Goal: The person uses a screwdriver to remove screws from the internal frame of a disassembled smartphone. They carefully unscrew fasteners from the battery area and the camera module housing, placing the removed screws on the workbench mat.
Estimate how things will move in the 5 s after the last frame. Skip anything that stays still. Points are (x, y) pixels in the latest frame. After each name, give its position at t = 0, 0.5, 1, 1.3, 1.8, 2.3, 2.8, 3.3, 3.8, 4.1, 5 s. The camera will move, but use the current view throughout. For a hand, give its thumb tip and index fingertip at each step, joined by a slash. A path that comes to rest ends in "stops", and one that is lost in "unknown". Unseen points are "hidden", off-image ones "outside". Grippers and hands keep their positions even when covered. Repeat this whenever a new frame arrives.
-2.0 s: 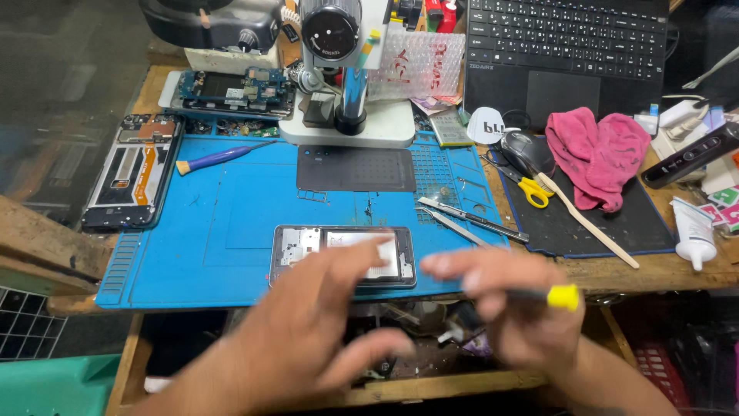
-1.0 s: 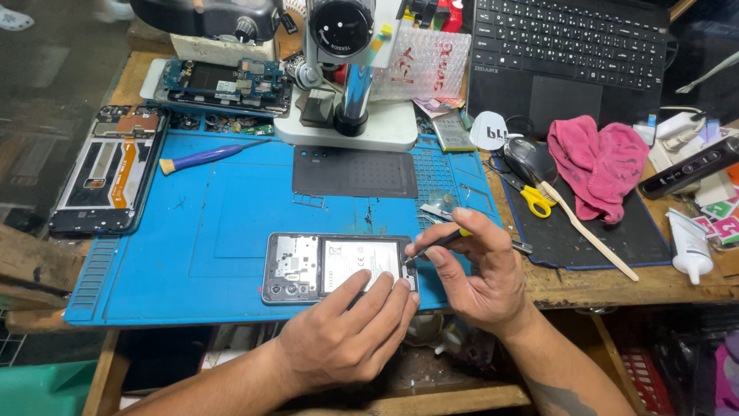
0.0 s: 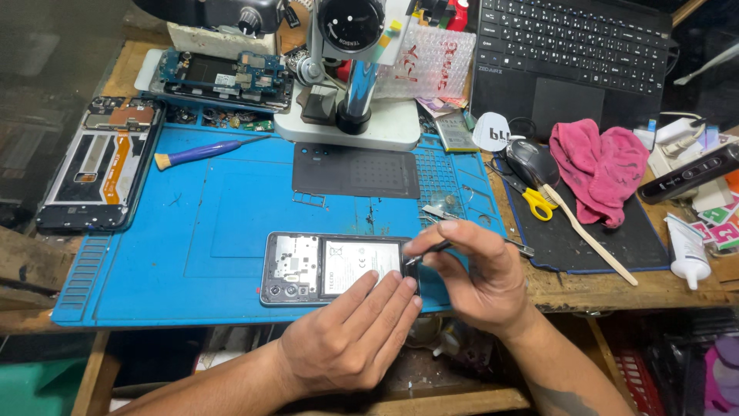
black precision screwdriver with yellow cap: (435, 248) (432, 242) (429, 247) (432, 244) (434, 237) (422, 182) (416, 182) (446, 246) (440, 258) (442, 261) (444, 268)
left hand: (396, 335)/(407, 296) (395, 335)/(409, 296) (392, 337)/(406, 298) (393, 338)/(407, 299) (391, 333)/(407, 296) (390, 324)/(402, 282) (392, 323)/(396, 290) (379, 307)/(362, 270) (377, 291)/(367, 267) (375, 288)/(365, 277) (381, 290)/(369, 275)
right hand: (429, 256)/(448, 223) (425, 261)/(447, 220) (408, 256)/(433, 224) (412, 259)/(437, 217) (420, 248)/(445, 213) (406, 190)/(432, 160) (400, 192)/(426, 164) (426, 257)/(469, 225) (427, 269)/(469, 237) (427, 272)/(475, 243) (426, 280)/(472, 254)

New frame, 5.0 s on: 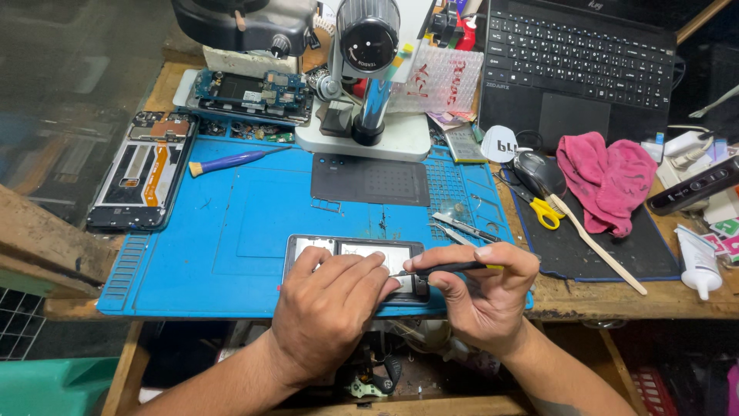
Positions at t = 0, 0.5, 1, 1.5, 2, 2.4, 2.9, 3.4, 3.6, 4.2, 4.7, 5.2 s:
black precision screwdriver with yellow cap: (453, 267) (472, 251) (466, 250) (453, 243) (457, 238) (452, 236) (458, 236) (480, 310) (467, 308) (461, 313) (460, 311) (459, 307)
left hand: (393, 287)/(382, 272) (403, 328)/(406, 304) (417, 365)/(390, 358) (414, 365)/(422, 343) (408, 352)/(409, 325) (411, 352)/(413, 325) (412, 350)/(419, 319) (413, 300)/(408, 288) (410, 302)/(404, 292) stops
right hand: (436, 279)/(479, 253) (467, 260)/(502, 222) (456, 258)/(482, 223) (426, 261)/(457, 207) (431, 246)/(457, 203) (440, 247)/(457, 207) (448, 242)/(470, 204) (471, 330)/(533, 301) (461, 329)/(512, 299) (448, 328)/(495, 304) stops

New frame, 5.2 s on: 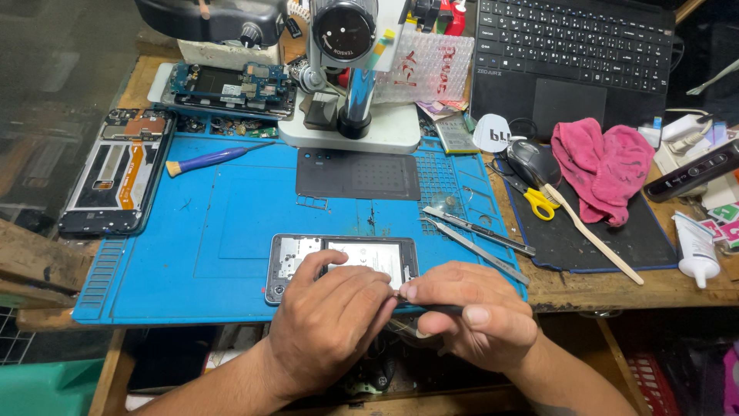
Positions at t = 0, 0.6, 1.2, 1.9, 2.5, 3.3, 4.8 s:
black precision screwdriver with yellow cap: (441, 309) (442, 299) (439, 299) (451, 261) (440, 254) stops
left hand: (391, 299)/(385, 289) (392, 299)/(386, 289) (396, 300)/(387, 286) (392, 324)/(405, 292) (397, 326)/(411, 292) stops
right hand: (426, 326)/(472, 302) (434, 321)/(480, 287) (426, 322)/(468, 288) (453, 265)/(470, 234) (436, 271)/(448, 223) (433, 274)/(438, 229) (431, 260)/(437, 223)

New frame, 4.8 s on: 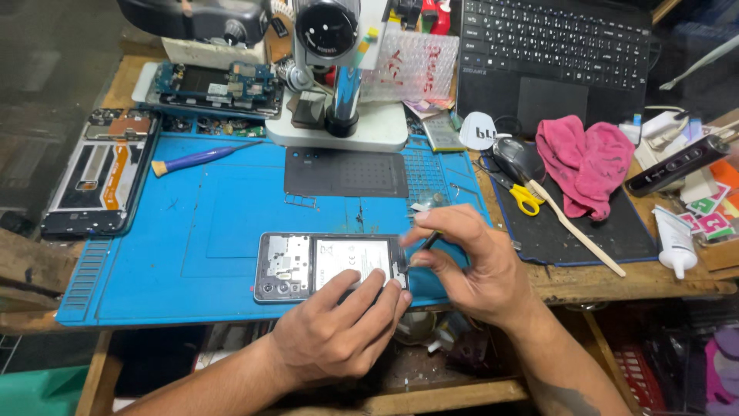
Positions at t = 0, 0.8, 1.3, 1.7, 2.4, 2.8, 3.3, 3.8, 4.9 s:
black precision screwdriver with yellow cap: (426, 245) (427, 248) (480, 210) (477, 217) (447, 242) (442, 242) (441, 244) (449, 233) (440, 241)
left hand: (386, 324)/(400, 290) (387, 324)/(400, 292) (384, 318)/(397, 282) (384, 309)/(401, 267) (382, 294)/(383, 268) (379, 292)/(379, 270) (379, 294)/(380, 269) (387, 304)/(399, 268) (388, 301)/(385, 267)
right hand: (421, 256)/(426, 219) (420, 261)/(428, 218) (470, 211)/(508, 167) (468, 217)/(513, 169) (434, 248)/(464, 205) (427, 250)/(449, 206) (430, 250)/(451, 210) (439, 237)/(467, 196) (427, 248)/(451, 212)

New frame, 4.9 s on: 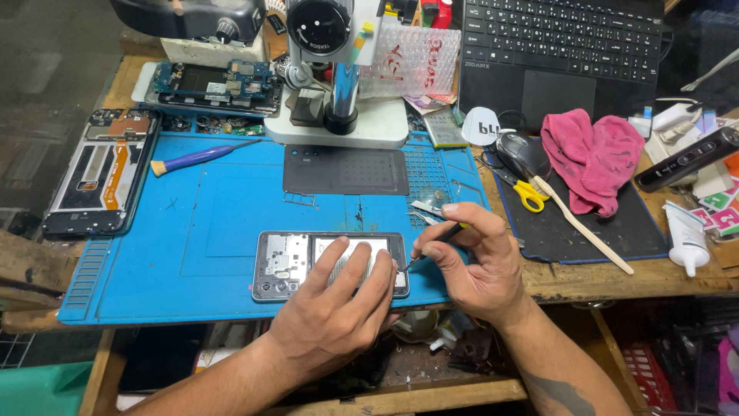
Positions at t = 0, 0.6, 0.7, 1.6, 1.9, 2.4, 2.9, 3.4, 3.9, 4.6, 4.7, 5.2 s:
black precision screwdriver with yellow cap: (439, 240) (439, 244) (439, 244) (424, 253) (421, 253) (424, 245) (424, 243) (418, 253) (418, 252) (462, 228) (451, 237) (437, 247)
left hand: (387, 301)/(384, 267) (385, 306)/(385, 269) (381, 304)/(385, 273) (389, 320)/(397, 290) (388, 323)/(396, 292) (388, 322)/(395, 292) (389, 322)/(397, 291) (387, 326)/(395, 293) (386, 325)/(394, 294) (390, 325)/(398, 303) (394, 329)/(396, 314) (388, 341)/(387, 322)
right hand: (426, 247)/(449, 210) (425, 253)/(448, 215) (424, 253)/(447, 215) (426, 261)/(429, 233) (429, 258)/(425, 233) (416, 256)/(422, 231) (402, 264)/(420, 223) (416, 262)/(416, 228) (406, 263)/(417, 237) (449, 231)/(484, 184) (434, 244)/(468, 199) (416, 260)/(442, 220)

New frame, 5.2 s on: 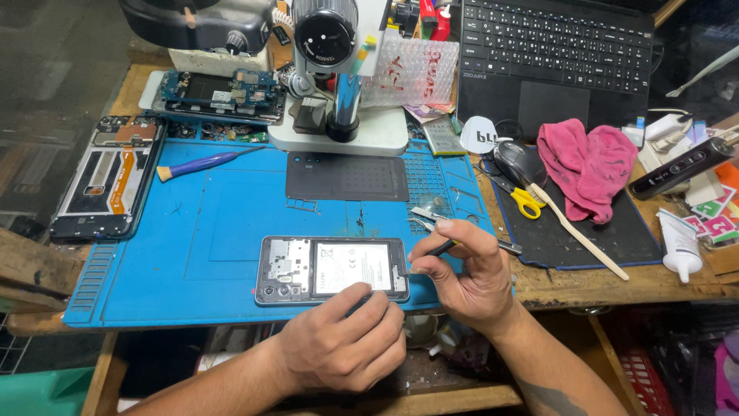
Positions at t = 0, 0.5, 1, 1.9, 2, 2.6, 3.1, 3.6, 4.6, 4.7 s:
black precision screwdriver with yellow cap: (438, 251) (433, 248) (427, 255) (426, 249) (424, 253) (446, 243) (450, 250) (462, 257) (433, 272) (433, 273)
left hand: (390, 343)/(389, 324) (388, 343)/(390, 319) (391, 342)/(391, 320) (406, 280)/(399, 271) (405, 280)/(399, 270) (405, 296)/(394, 269) (405, 285)/(401, 274) (406, 287)/(400, 277) (389, 331)/(374, 274) (389, 332)/(376, 270)
right hand: (417, 263)/(443, 224) (420, 261)/(431, 231) (427, 269)/(434, 227) (432, 259)/(439, 216) (422, 268)/(438, 221) (445, 252)/(470, 207) (447, 260)/(483, 216) (453, 271)/(504, 225) (428, 284)/(447, 253) (428, 284)/(446, 253)

